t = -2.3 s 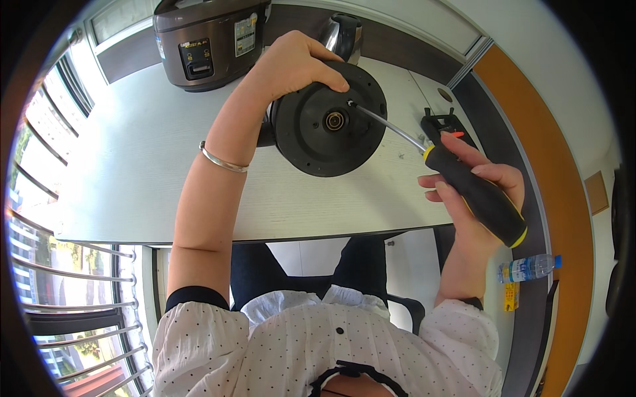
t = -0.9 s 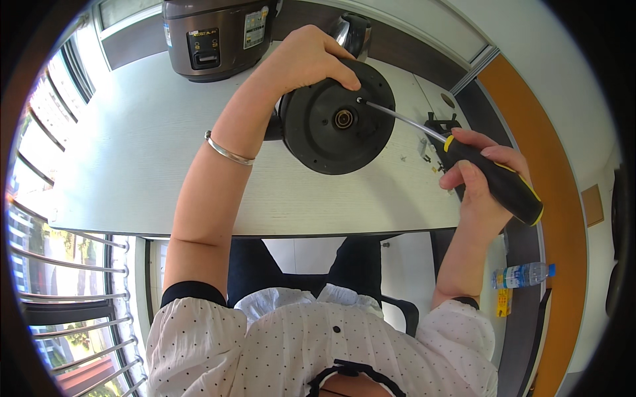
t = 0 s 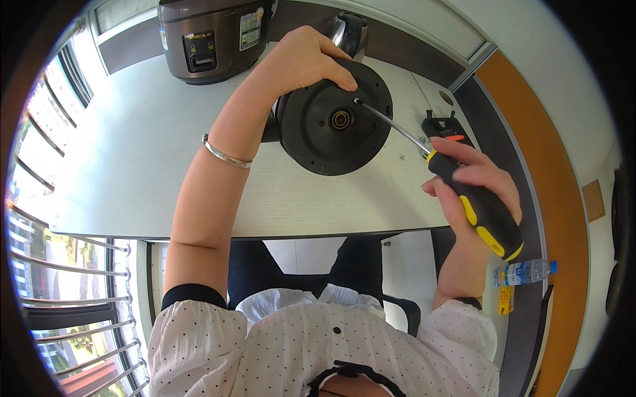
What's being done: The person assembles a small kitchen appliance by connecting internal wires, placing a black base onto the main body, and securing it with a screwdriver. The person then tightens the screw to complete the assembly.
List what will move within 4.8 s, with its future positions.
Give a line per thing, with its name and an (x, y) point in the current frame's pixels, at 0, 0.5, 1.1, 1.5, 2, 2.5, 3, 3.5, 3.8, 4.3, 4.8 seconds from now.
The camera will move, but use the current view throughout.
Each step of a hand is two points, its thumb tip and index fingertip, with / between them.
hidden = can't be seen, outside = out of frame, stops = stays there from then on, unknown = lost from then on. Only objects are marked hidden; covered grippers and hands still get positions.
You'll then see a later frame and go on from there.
black and yellow screwdriver: (449, 173) (455, 164) (458, 161) (460, 159) (459, 159) (458, 164) (452, 171) (455, 170) (448, 178) stops
right hand: (433, 187)/(458, 173) (440, 188)/(469, 158) (456, 181)/(480, 153) (442, 170)/(483, 149) (450, 179)/(475, 149) (433, 172)/(462, 145) (428, 170)/(457, 160) (433, 174)/(448, 150) (423, 171)/(450, 162) (423, 172)/(439, 153) (435, 153)/(445, 150)

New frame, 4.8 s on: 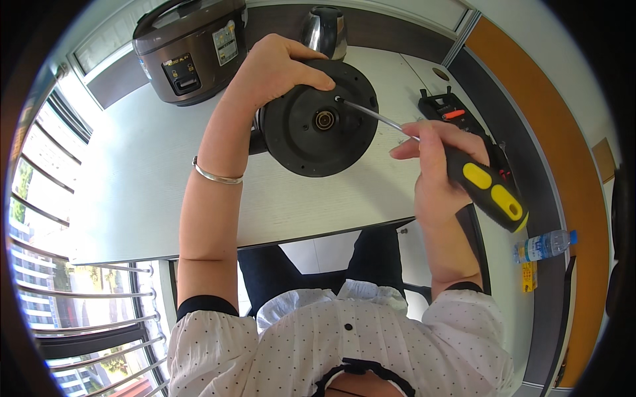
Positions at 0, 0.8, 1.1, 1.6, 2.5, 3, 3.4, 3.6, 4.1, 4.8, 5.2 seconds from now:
black and yellow screwdriver: (440, 157) (436, 162) (432, 163) (437, 158) (438, 159) (412, 224) (389, 274) (389, 274) (429, 222) (405, 197) (405, 196)
right hand: (418, 135)/(430, 129) (399, 150)/(420, 130) (397, 155)/(408, 141) (410, 149)/(404, 114) (413, 140)/(415, 129) (384, 211)/(398, 198) (369, 292)/(372, 298) (374, 295)/(376, 302) (412, 234)/(428, 216) (388, 206)/(403, 187) (387, 206)/(401, 187)

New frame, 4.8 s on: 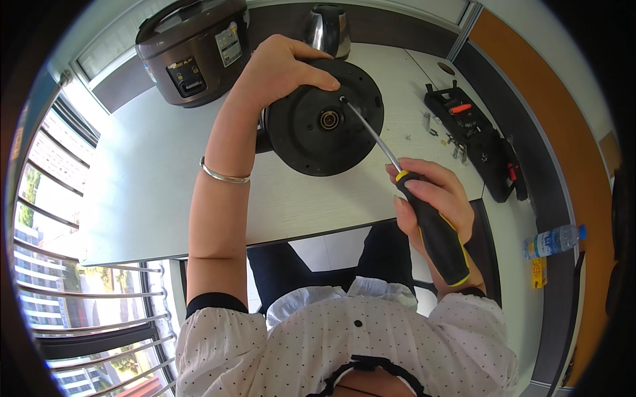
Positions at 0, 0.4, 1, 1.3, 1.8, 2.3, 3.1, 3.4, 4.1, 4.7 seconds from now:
electric kettle with round black base: (325, 118) (326, 118) (325, 118) (326, 118) (325, 118) (326, 119) (326, 118) (326, 118) (324, 115) (309, 105)
black and yellow screwdriver: (411, 192) (412, 191) (430, 171) (444, 157) (447, 153) (449, 143) (452, 139) (449, 143) (448, 149) (432, 172)
small silver screw: (343, 98) (344, 98) (344, 99) (345, 99) (343, 98) (344, 99) (345, 100) (343, 98) (341, 96) (316, 82)
left hand: (330, 87)/(329, 64) (331, 87)/(328, 63) (328, 85)/(326, 63) (332, 87)/(329, 64) (330, 87)/(327, 63) (331, 87)/(328, 65) (332, 88)/(329, 65) (332, 87)/(329, 65) (327, 83)/(325, 62) (304, 70)/(303, 52)
right hand: (395, 201)/(410, 182) (394, 201)/(407, 182) (409, 179)/(425, 153) (412, 155)/(424, 132) (411, 148)/(431, 130) (416, 143)/(425, 118) (410, 141)/(421, 110) (413, 148)/(422, 115) (418, 141)/(438, 123) (429, 174)/(423, 163)

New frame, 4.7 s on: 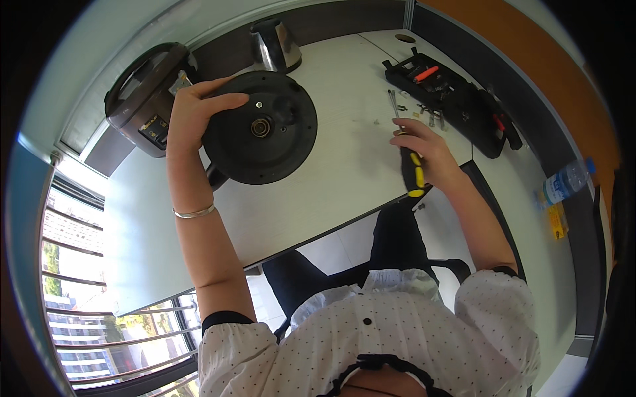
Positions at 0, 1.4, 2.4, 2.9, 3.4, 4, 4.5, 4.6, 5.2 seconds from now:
electric kettle with round black base: (259, 127) (262, 125) (264, 140) (263, 139) (260, 133) (258, 131) (260, 124) stops
black and yellow screwdriver: (406, 149) (399, 128) stops
small silver screw: (258, 104) (261, 103) (262, 124) (261, 124) (258, 115) (256, 112) (260, 104) stops
left hand: (241, 99)/(239, 81) (246, 98)/(239, 81) (255, 150)/(210, 119) (250, 168)/(213, 144) (244, 159)/(222, 140) (240, 155)/(219, 138) (239, 146)/(214, 130) (238, 146)/(214, 130) (241, 151)/(216, 134)
right hand: (406, 153)/(395, 143) (306, 137)/(317, 110) (299, 132)/(297, 114) (298, 132)/(296, 114) (296, 130)/(296, 110) (295, 135)/(297, 110) (349, 126)/(347, 115) (384, 118)/(383, 110) (383, 120)/(382, 121)

